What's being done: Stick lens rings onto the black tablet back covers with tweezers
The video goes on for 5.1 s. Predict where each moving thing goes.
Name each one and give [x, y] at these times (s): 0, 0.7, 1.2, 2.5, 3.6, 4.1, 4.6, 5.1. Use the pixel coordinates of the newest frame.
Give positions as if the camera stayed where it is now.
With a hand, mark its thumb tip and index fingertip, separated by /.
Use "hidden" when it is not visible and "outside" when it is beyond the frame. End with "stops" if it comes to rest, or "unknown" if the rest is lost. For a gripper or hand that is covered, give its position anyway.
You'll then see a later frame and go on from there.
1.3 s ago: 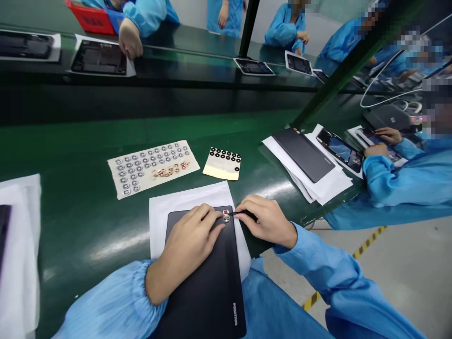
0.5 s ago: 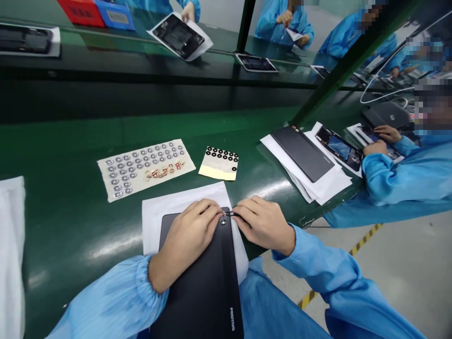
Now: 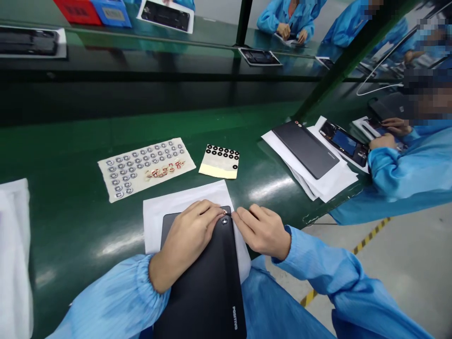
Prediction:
black tweezers: [234, 215] [241, 187] [237, 186] [239, 242] [111, 169] [111, 171] [229, 230] [233, 232]
small black lens ring: [234, 167] [234, 167] [234, 167] [225, 224] hidden hidden [224, 222] [224, 222]
left hand: [220, 214]/[225, 213] [136, 184]/[145, 184] [225, 170]/[223, 178] [194, 213]/[192, 213] [120, 192]/[127, 174] [123, 189]/[126, 175] [181, 216]/[185, 202] [182, 216]/[188, 206]
right hand: [238, 220]/[234, 214] [243, 184]/[238, 181] [241, 182]/[232, 178] [231, 230]/[226, 224] [129, 178]/[128, 176] [127, 176]/[126, 172] [234, 218]/[229, 216] [231, 225]/[221, 215]

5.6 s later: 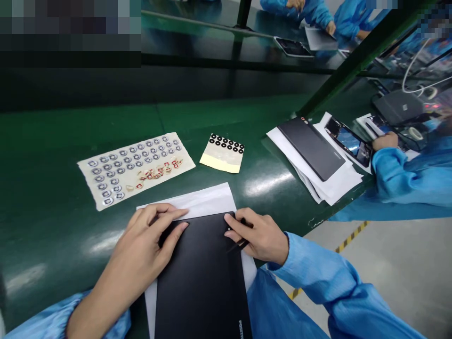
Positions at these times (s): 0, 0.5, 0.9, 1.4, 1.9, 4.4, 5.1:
black tablet on white foam sheet: [202, 281] [203, 285] [207, 288] [200, 274] [196, 273] [195, 264] [196, 263]
black tweezers: [239, 245] [254, 273] [269, 300] [258, 272] [225, 243] hidden [351, 162]
small black lens ring: [229, 229] [229, 229] [227, 230] [217, 213] hidden [225, 210] [226, 210]
round lens cover with square window: [229, 219] [229, 219] [225, 220] [215, 202] [217, 208] [224, 200] [224, 200]
left hand: [182, 226]/[188, 212] [183, 218]/[179, 210] [145, 226]/[148, 211] [149, 222]/[160, 221] [157, 222]/[151, 209] [164, 238]/[174, 219] [164, 234]/[174, 218]

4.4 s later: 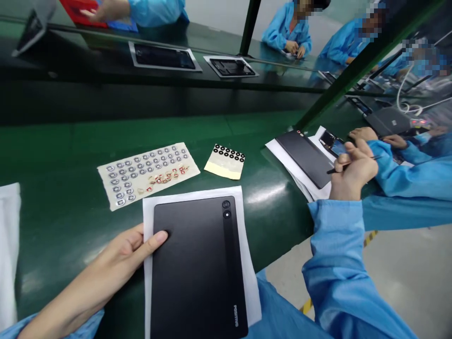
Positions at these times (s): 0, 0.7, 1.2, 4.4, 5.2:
black tablet on white foam sheet: [198, 266] [201, 264] [201, 265] hidden [164, 299]
black tweezers: hidden [345, 171] [354, 168] [326, 179] hidden

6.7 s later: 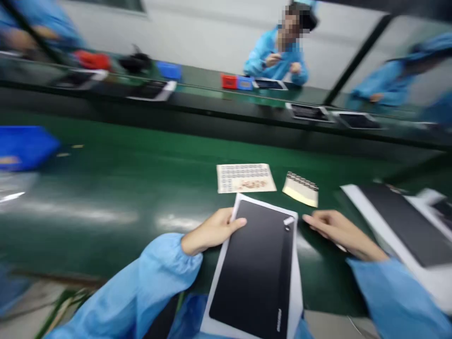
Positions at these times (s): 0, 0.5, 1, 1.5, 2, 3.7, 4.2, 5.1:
black tablet on white foam sheet: [256, 264] [98, 202] [178, 177] stops
stack of black tablets with foam sheets: [406, 224] [406, 224] [406, 224] [422, 217] [427, 222] [304, 275] [267, 273] [279, 256]
left hand: [249, 220]/[252, 219] [110, 160]/[110, 167] [278, 245]/[274, 255] [396, 239]/[388, 243] unknown

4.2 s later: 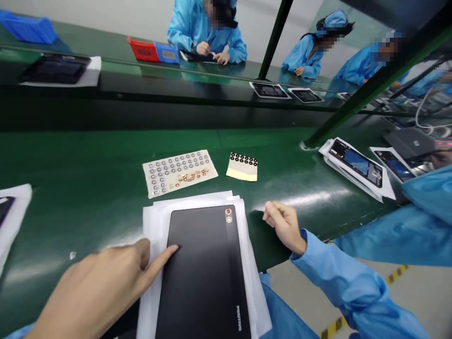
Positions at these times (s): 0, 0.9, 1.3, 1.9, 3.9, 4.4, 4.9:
stack of black tablets with foam sheets: [203, 275] [210, 254] stops
black tweezers: hidden [238, 222] [236, 214] [238, 204] [244, 189] [257, 189] [253, 179]
left hand: [174, 244]/[143, 265] [219, 218]/[223, 219] [224, 219]/[225, 218] [225, 210]/[229, 211] [198, 169]/[195, 174] [243, 169]/[236, 169] [239, 176]/[233, 166]
right hand: [269, 203]/[268, 219] [242, 225]/[241, 220] [242, 216]/[241, 214] [242, 209]/[241, 207] [253, 183]/[251, 184] [258, 187]/[254, 184] [255, 186]/[250, 180]

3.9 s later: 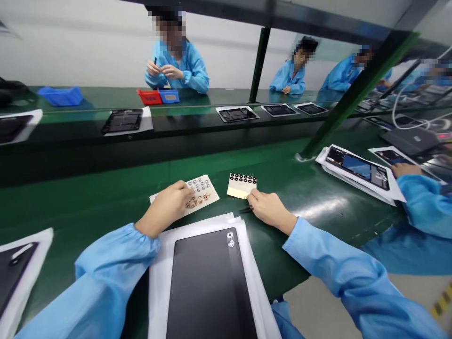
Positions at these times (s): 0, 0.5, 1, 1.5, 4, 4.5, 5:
black tweezers: [245, 209] [258, 208] [252, 198] [246, 188] [203, 188] [245, 244] [244, 255]
small yellow sheet of black lens rings: [242, 186] [241, 191] [243, 192] [245, 197] stops
small black lens ring: hidden hidden hidden [235, 188] [232, 243] stops
left hand: [198, 196]/[196, 201] [240, 190]/[235, 190] [238, 197]/[232, 187] [241, 201]/[240, 193] unknown
right hand: [253, 202]/[251, 203] [259, 205]/[254, 203] [256, 204]/[251, 199] [240, 192]/[238, 189] [199, 188]/[202, 190] [243, 237]/[236, 234] [246, 244]/[233, 237]

